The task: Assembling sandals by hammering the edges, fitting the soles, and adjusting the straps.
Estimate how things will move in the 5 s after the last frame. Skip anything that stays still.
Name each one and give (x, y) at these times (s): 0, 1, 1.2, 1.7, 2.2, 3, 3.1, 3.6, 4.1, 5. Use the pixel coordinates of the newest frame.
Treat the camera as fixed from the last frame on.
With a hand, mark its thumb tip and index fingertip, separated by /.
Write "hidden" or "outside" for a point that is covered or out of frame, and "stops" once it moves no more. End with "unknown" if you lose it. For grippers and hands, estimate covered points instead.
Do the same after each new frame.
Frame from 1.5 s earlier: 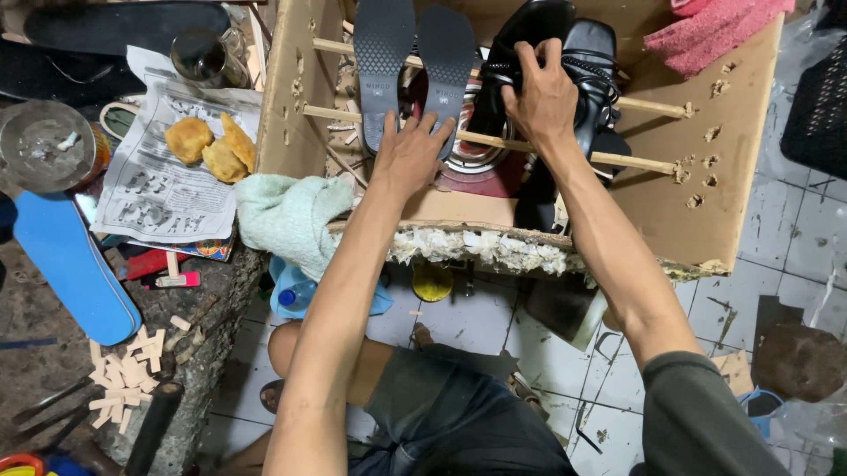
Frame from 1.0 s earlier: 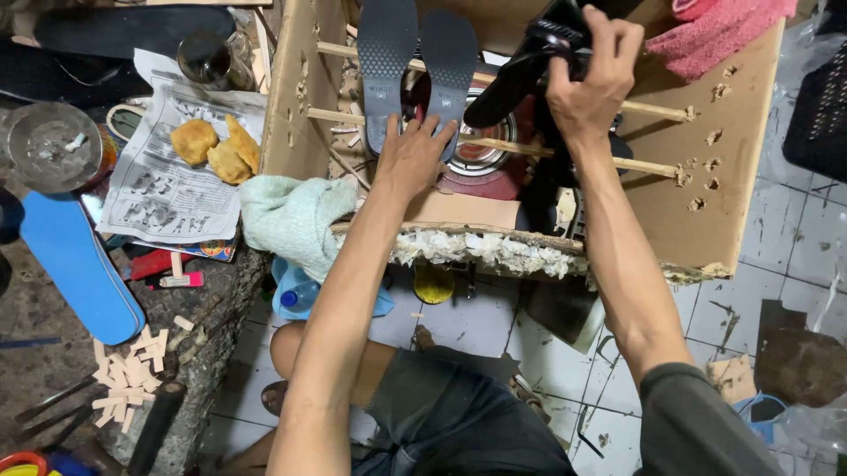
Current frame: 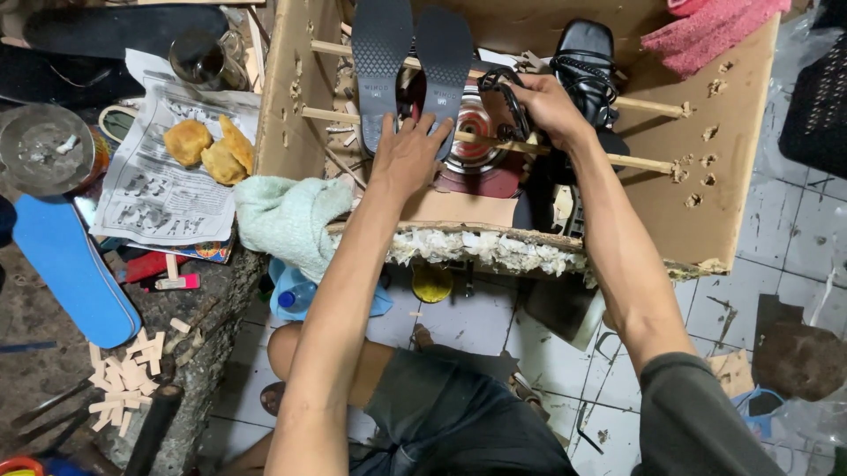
black strappy sandal with pink underside: (506, 106) (526, 144) (471, 197) (315, 472) (321, 469) outside outside (339, 471) (332, 469) outside
hammer with black handle: (152, 431) (152, 431) (152, 431) (152, 431) (150, 448) (327, 405) (310, 409) (316, 388) (326, 374) (337, 433)
left hand: (440, 162)/(451, 118) (495, 154)/(516, 100) (469, 225)/(450, 162) (306, 448)/(291, 446) (290, 465)/(280, 460) outside/(282, 469) outside/(285, 463) (310, 457)/(306, 446) (308, 456)/(300, 445) (304, 473)/(290, 464)
right hand: (499, 81)/(507, 106) (497, 118)/(505, 135) (460, 175)/(452, 132) (280, 429)/(265, 398) (133, 467)/outside (304, 460)/(313, 437) outside/(285, 464) (290, 435)/(309, 441) (298, 445)/(327, 473) outside/(300, 455)

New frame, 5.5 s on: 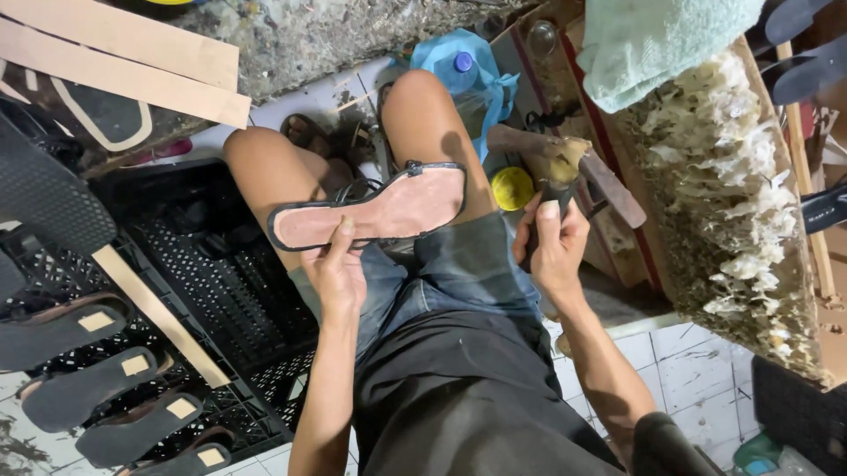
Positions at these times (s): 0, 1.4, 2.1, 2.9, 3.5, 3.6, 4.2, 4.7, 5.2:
hammer with black handle: (560, 182) (529, 250) (474, 233) (296, 57) stops
small beige strip: hidden hidden hidden hidden (296, 40) (288, 63) (336, 155) (348, 217) (385, 228)
small beige strip: hidden hidden hidden hidden hidden hidden hidden (347, 209) (308, 253)
left hand: (351, 222)/(331, 211) (354, 225)/(337, 236) (356, 225)/(335, 218) (296, 216)/(271, 206) (279, 80)/(276, 63) (298, 102)/(287, 72) (355, 181)/(347, 173) (339, 215)/(350, 212) (280, 252)/(297, 246)
right hand: (541, 201)/(517, 225) (506, 262)/(493, 283) (471, 253)/(477, 255) outside (298, 44)/(295, 29) (315, 81)/(303, 87) (350, 175)/(335, 166) (357, 210)/(349, 199) (417, 227)/(405, 220)

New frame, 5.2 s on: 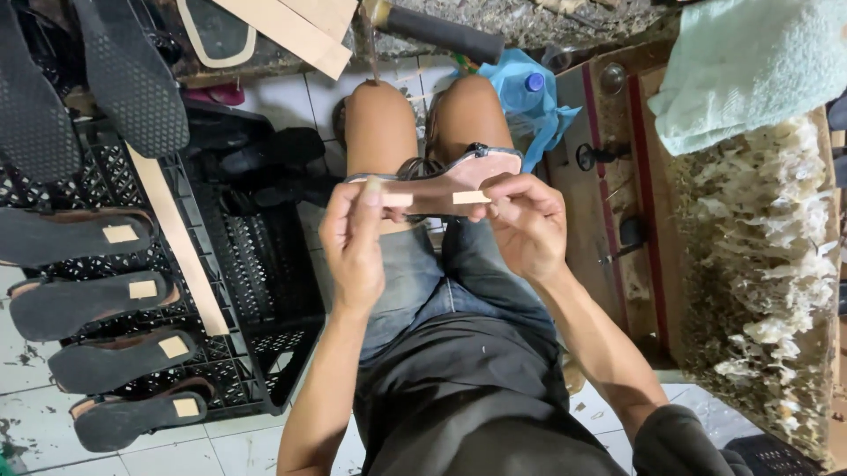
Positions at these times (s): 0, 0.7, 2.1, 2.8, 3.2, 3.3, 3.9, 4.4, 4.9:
small beige strip: (470, 197) (433, 290) (407, 193) (407, 192) (407, 192) (407, 192) (407, 192) (407, 192) (409, 185)
small beige strip: (396, 200) (386, 236) hidden (393, 232) (415, 224) (415, 219) (402, 213) (409, 206) (408, 204)
left hand: (372, 191)/(385, 191) (380, 215)/(380, 213) (387, 232)/(404, 199) (386, 226)/(387, 213) (406, 224)/(401, 215) (371, 213)/(369, 201) (369, 206)/(352, 187) (394, 205)/(359, 179) (386, 205)/(398, 183)
right hand: (501, 204)/(489, 195) (448, 282)/(444, 293) (419, 197)/(413, 192) (438, 188)/(443, 191) (425, 230)/(427, 214) (429, 226)/(428, 217) (416, 213)/(427, 210) (429, 201)/(435, 194) (419, 204)/(414, 190)

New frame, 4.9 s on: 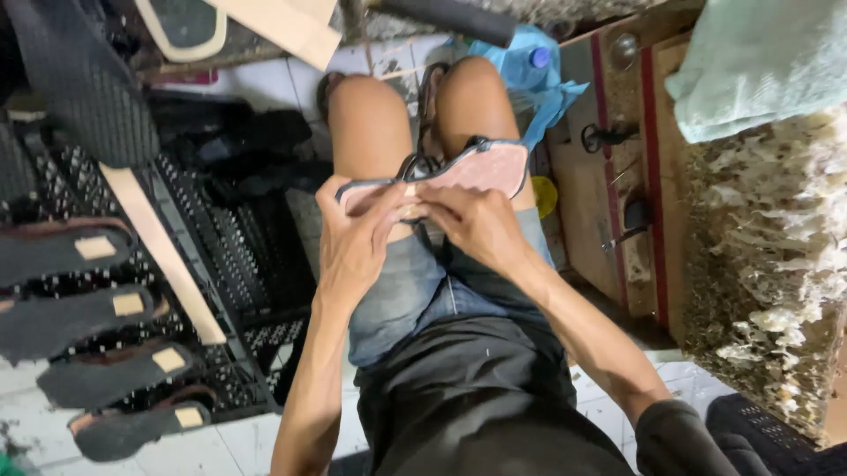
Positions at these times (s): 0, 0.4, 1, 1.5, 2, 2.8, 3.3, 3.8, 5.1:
black strappy sandal with pink underside: (434, 182) (444, 183) (516, 254) (688, 266) (841, 265) (808, 251) (580, 271) (554, 286) (558, 300)
black heeled outsole: hidden outside outside outside outside outside (558, 295) (561, 327) (563, 342)
small beige strip: (412, 190) (487, 208) (606, 236) (710, 261) outside (838, 248) hidden hidden hidden
small beige strip: (412, 210) (442, 227) (504, 260) (696, 246) outside (826, 234) hidden hidden hidden
left hand: (388, 213)/(400, 189) (399, 208)/(406, 190) (500, 217)/(485, 173) (731, 210)/(736, 194) outside outside (593, 217)/(605, 193) (552, 249)/(580, 225) (562, 302)/(574, 252)
right hand: (423, 209)/(417, 194) (432, 204)/(424, 195) (527, 248)/(546, 200) outside outside outside (579, 297)/(610, 246) (563, 323)/(601, 255) (556, 332)/(588, 270)

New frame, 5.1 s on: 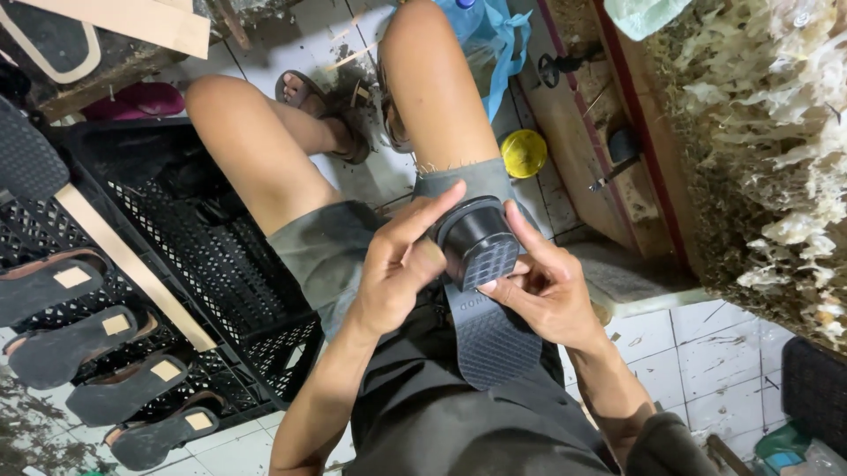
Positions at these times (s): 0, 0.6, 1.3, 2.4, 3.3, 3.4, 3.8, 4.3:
black strappy sandal with pink underside: (443, 245) (430, 251) (378, 277) (405, 206) stops
black heeled outsole: (487, 294) (480, 297) (432, 312) (423, 234) (426, 231) stops
left hand: (443, 246)/(456, 189) (469, 269)/(447, 195) (427, 300)/(410, 239) (417, 268)/(412, 239) (416, 265)/(412, 247) (418, 262)/(411, 251) (418, 263)/(405, 252) (432, 247)/(410, 250)
right hand: (492, 285)/(511, 210) (478, 288)/(495, 213) (436, 307)/(431, 248) (427, 242)/(438, 222) (429, 238)/(438, 222) (429, 235)/(436, 219) (432, 213)/(445, 205) (431, 214)/(442, 206)

